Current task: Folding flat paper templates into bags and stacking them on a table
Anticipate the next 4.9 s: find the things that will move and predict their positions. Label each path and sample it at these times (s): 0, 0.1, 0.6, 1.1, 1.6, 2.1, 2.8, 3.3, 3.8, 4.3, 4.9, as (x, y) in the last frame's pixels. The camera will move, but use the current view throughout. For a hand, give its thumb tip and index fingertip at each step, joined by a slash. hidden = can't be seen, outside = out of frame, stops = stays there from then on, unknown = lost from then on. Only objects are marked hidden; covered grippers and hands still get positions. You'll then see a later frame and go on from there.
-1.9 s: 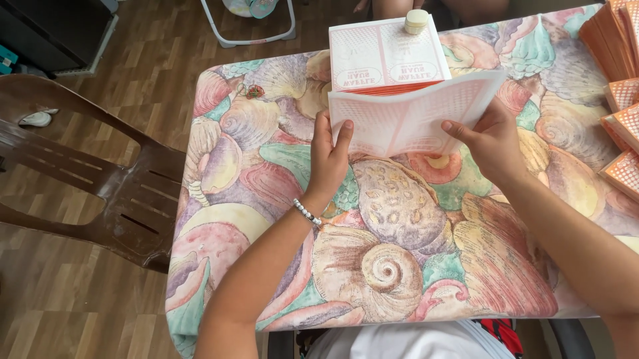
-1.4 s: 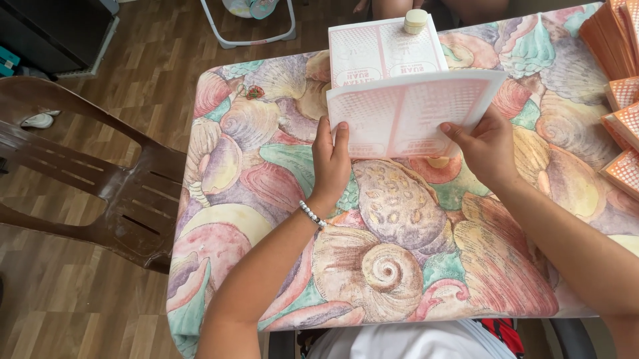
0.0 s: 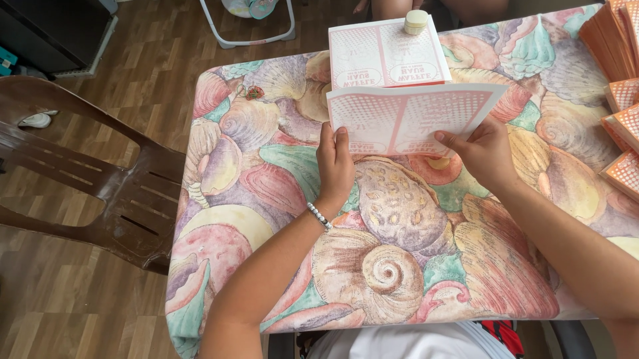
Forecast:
orange and white printed paper bag templates: (407, 122) (409, 121) (406, 135) (424, 218) (421, 214) (420, 216) (421, 217) (422, 217) stops
left hand: (339, 134)/(346, 124) (341, 132)/(346, 134) (342, 142)/(351, 138) (348, 171)/(349, 164) (361, 176)/(362, 176) (353, 175)/(358, 175) (361, 181)/(365, 181) (361, 181)/(365, 182) (364, 187)/(375, 173) (363, 200)/(374, 178) (362, 196)/(382, 170)
right hand: (435, 139)/(446, 118) (440, 129)/(479, 83) (387, 105)/(396, 103) (390, 168)/(390, 166) (391, 171)/(387, 166) (403, 170)/(400, 171) (404, 179)/(400, 181) (404, 181)/(384, 177) (403, 180)/(388, 178) (424, 176)/(428, 182) (460, 178)/(432, 167)

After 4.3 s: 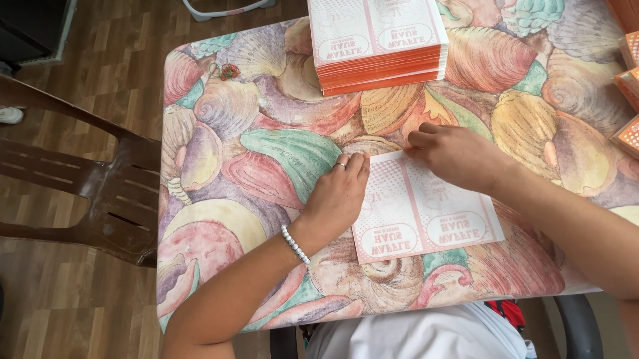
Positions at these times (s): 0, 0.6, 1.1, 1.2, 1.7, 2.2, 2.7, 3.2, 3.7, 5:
orange and white printed paper bag templates: (421, 201) (423, 200) (423, 200) (422, 201) (421, 202) (419, 201) (419, 203) (417, 202) (418, 198) (434, 142)
left hand: (355, 185)/(365, 160) (354, 180)/(374, 150) (361, 171)/(392, 150) (364, 171)/(395, 150) (364, 175)/(394, 152) (371, 175)/(389, 155) (353, 173)/(369, 159) (406, 175)/(389, 142) (418, 172)/(408, 138) (387, 150)/(388, 145)
right hand: (420, 154)/(425, 160) (459, 153)/(428, 143) (458, 148)/(421, 146) (460, 147)/(421, 147) (464, 152)/(450, 148) (422, 160)/(414, 156) (442, 155)/(434, 152) (465, 153)/(455, 149) (498, 118)/(489, 110) (364, 94)/(364, 100)

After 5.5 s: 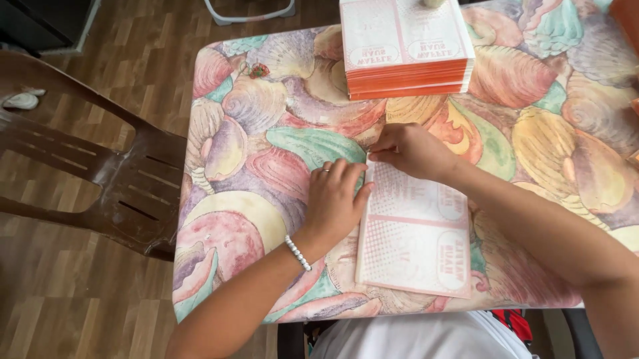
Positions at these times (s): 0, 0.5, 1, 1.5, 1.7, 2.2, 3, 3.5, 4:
left hand: (372, 185)/(365, 172) (373, 194)/(365, 163) (374, 193)/(364, 159) (376, 192)/(365, 164) (376, 192)/(365, 164) (376, 193)/(370, 154) (375, 193)/(388, 159) (378, 195)/(392, 159) (378, 192)/(400, 163)
right hand: (375, 156)/(370, 151) (376, 158)/(371, 152) (382, 165)/(375, 164) (398, 170)/(398, 176) (397, 170)/(400, 177) (396, 168)/(388, 168) (468, 177)/(442, 175) (459, 180)/(421, 165) (452, 183)/(426, 168)

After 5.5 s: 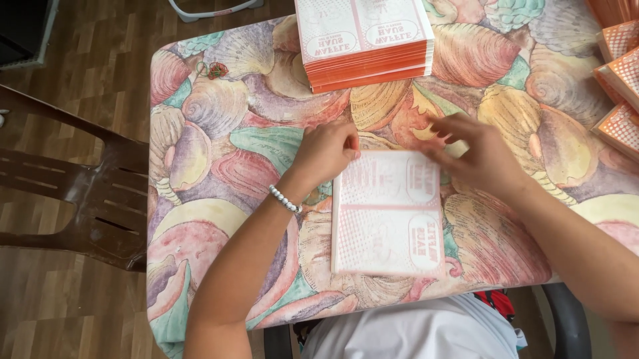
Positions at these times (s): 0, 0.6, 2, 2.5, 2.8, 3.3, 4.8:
orange and white printed paper bag templates: (387, 209) (438, 133) (416, 141) (422, 145) (417, 151) (407, 153) (433, 196)
left hand: (357, 154)/(355, 149) (375, 145)/(379, 135) (385, 144)/(367, 102) (380, 139)/(381, 123) (377, 137)/(378, 123) (370, 132)/(375, 127) (385, 148)/(388, 140)
right hand: (430, 153)/(428, 124) (454, 133)/(459, 110) (413, 146)/(415, 116) (419, 150)/(425, 117) (412, 158)/(417, 126) (435, 157)/(469, 109) (461, 124)/(472, 123)

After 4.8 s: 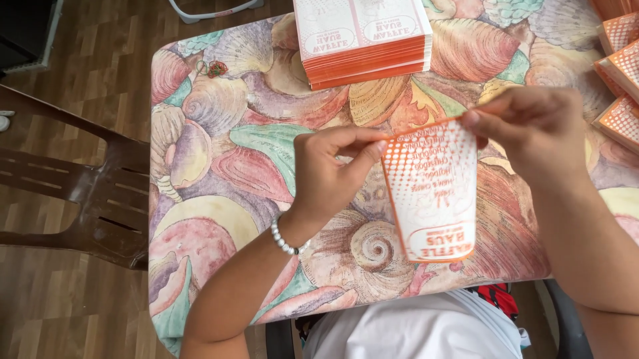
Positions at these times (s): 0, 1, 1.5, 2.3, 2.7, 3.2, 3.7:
orange and white printed paper bag templates: (432, 189) (414, 138) stops
left hand: (385, 141)/(387, 133) (382, 160)/(390, 137) (382, 167)/(385, 133) (386, 167)/(386, 129) (381, 168)/(387, 125) (390, 166)/(390, 127) (384, 166)/(377, 125)
right hand: (461, 117)/(472, 116) (393, 179)/(398, 175) (434, 180)/(427, 168) (457, 178)/(449, 167) (410, 138)/(396, 124) (464, 136)/(450, 128) (449, 159)/(436, 148)

